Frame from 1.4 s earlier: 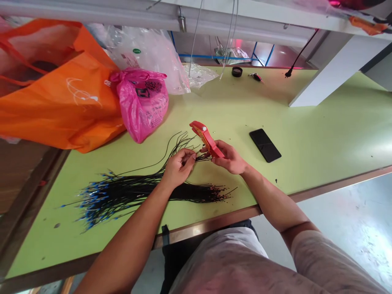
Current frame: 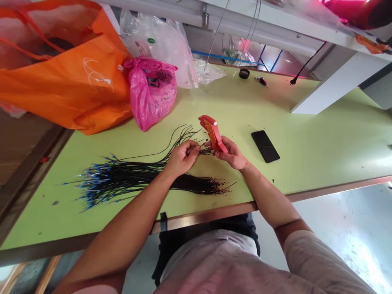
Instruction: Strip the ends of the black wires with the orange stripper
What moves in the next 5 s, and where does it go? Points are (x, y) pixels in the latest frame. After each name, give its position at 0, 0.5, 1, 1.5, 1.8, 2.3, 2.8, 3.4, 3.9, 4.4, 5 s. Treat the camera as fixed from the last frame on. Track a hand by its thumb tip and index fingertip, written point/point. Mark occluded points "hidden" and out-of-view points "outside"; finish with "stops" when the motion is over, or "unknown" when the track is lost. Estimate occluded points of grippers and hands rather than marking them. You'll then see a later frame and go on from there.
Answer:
orange wire stripper: (214, 135) (209, 140) (213, 138) (219, 131) (212, 135) (218, 134) (200, 151) (199, 154) (199, 155) (200, 154) (203, 146)
small bunch of black wires: (198, 150) (198, 150) (195, 155) (196, 156) (196, 157) (199, 157) (192, 160) (191, 161) (189, 163) (190, 162) (194, 156)
left hand: (203, 147)/(198, 150) (203, 148)/(198, 150) (202, 146)/(197, 147) (202, 147)/(199, 151) (203, 152)/(198, 157) (204, 154)/(201, 155) (201, 154)/(196, 154) (197, 157)/(196, 158) (198, 158)/(196, 158) (196, 157)/(195, 158) (200, 152)/(197, 153)
right hand: (214, 155)/(210, 144) (214, 160)/(208, 147) (216, 158)/(211, 148) (219, 150)/(214, 142) (218, 149)/(217, 137) (218, 146)/(217, 135) (210, 156)/(207, 144) (208, 154)/(208, 144) (208, 154)/(207, 144) (209, 156)/(207, 145) (211, 153)/(212, 150)

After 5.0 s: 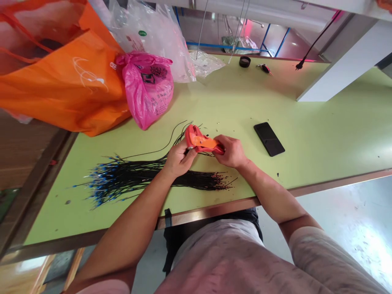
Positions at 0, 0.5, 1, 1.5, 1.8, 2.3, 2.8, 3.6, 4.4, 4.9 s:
orange wire stripper: (204, 142) (216, 129) (210, 135) (210, 136) (212, 134) (211, 134) (212, 134) (212, 132) (199, 147) (199, 147)
right hand: (212, 149)/(214, 145) (213, 142)/(215, 136) (209, 149)/(209, 141) (209, 150)/(208, 144) (208, 149)/(208, 144) (209, 149)/(208, 144) (210, 151)/(207, 143) (208, 149)/(209, 142) (201, 155)/(207, 143) (200, 155)/(208, 144)

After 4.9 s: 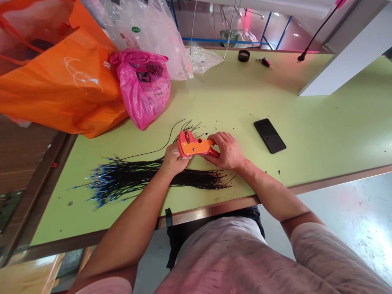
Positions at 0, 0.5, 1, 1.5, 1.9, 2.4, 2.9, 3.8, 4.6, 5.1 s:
orange wire stripper: (198, 146) (203, 139) (218, 125) (217, 126) (213, 132) (215, 130) (218, 125) (200, 146) stops
small bunch of black wires: (190, 154) (194, 149) (196, 147) (197, 148) (197, 149) (199, 152) (198, 151) (192, 155) stops
left hand: (197, 151)/(192, 150) (197, 143)/(196, 145) (202, 147)/(198, 143) (206, 151)/(201, 147) (206, 150)/(203, 147) (208, 151)/(205, 151) (201, 145)/(199, 150) (197, 144)/(196, 148) (202, 152)/(199, 146) (203, 155)/(198, 151)
right hand: (199, 154)/(207, 143) (201, 154)/(210, 146) (208, 148)/(212, 143) (208, 149)/(211, 142) (207, 150)/(212, 142) (207, 147)/(213, 140) (207, 142)/(214, 137) (209, 153)/(207, 143) (203, 153)/(206, 144) (208, 150)/(211, 149)

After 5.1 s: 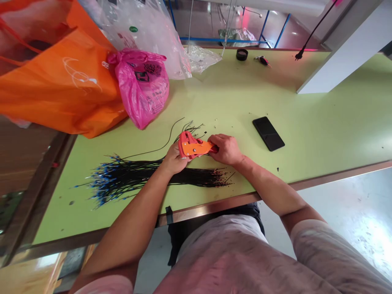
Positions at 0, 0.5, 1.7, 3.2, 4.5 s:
orange wire stripper: (198, 146) (215, 124) (210, 131) (202, 156) (202, 138)
left hand: (202, 153)/(197, 150) (198, 143)/(196, 145) (206, 149)/(202, 148) unknown
right hand: (207, 149)/(210, 148) (208, 139)/(214, 135) (209, 147)/(211, 140) (206, 155)/(206, 144) (206, 149)/(206, 138)

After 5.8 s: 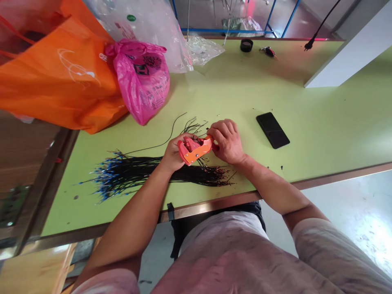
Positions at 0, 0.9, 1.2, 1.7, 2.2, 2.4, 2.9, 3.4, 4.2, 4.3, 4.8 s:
orange wire stripper: (198, 149) (199, 149) (200, 140) (220, 122) (218, 124) (218, 124) (221, 123) (221, 124) (203, 139) (201, 144) (200, 143)
small bunch of black wires: (190, 155) (192, 156) (193, 153) (198, 146) (198, 146) (198, 146) (198, 149) (198, 149) (191, 149) stops
left hand: (201, 147)/(195, 141) (200, 145)/(195, 140) (200, 141)/(197, 141) (203, 141)/(199, 137) (207, 146)/(202, 145) (206, 145)/(201, 144) (204, 141)/(203, 145) (203, 139)/(200, 136) (203, 139)/(196, 139) (201, 139)/(195, 138) (204, 147)/(196, 143)
right hand: (210, 137)/(205, 135) (209, 141)/(208, 140) (204, 144)/(209, 140) (208, 143)/(212, 140) (206, 145)/(212, 141) (206, 144)/(211, 140) (209, 141)/(213, 139) (207, 145)/(213, 141) (207, 146)/(208, 134) stops

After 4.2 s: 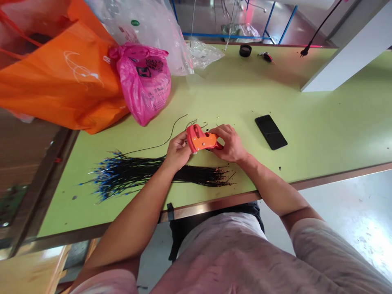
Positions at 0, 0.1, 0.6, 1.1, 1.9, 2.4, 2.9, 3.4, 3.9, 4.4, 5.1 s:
orange wire stripper: (203, 140) (201, 145) (200, 144) (200, 144) (218, 121) (215, 125) (215, 126) (204, 135) (201, 142) stops
small bunch of black wires: (191, 149) (190, 151) (191, 151) (192, 151) (198, 146) (200, 147) (200, 147) (197, 147) (195, 150) (193, 152) (193, 153)
left hand: (203, 140)/(197, 140) (201, 140)/(196, 139) (204, 147)/(196, 144) (202, 146)/(195, 145) (199, 138)/(197, 140) (204, 143)/(202, 134) (210, 148)/(207, 146) (200, 137)/(198, 141) (200, 140)/(196, 142) (199, 141)/(195, 142) (200, 147)/(193, 146)
right hand: (207, 147)/(208, 136) (207, 148)/(206, 136) (209, 147)/(208, 136) (208, 148)/(208, 138) (209, 140)/(216, 137) (209, 145)/(214, 141) (210, 145)/(213, 140) (208, 148)/(209, 138) (206, 148)/(207, 137) (209, 148)/(206, 136) (208, 149)/(210, 144)

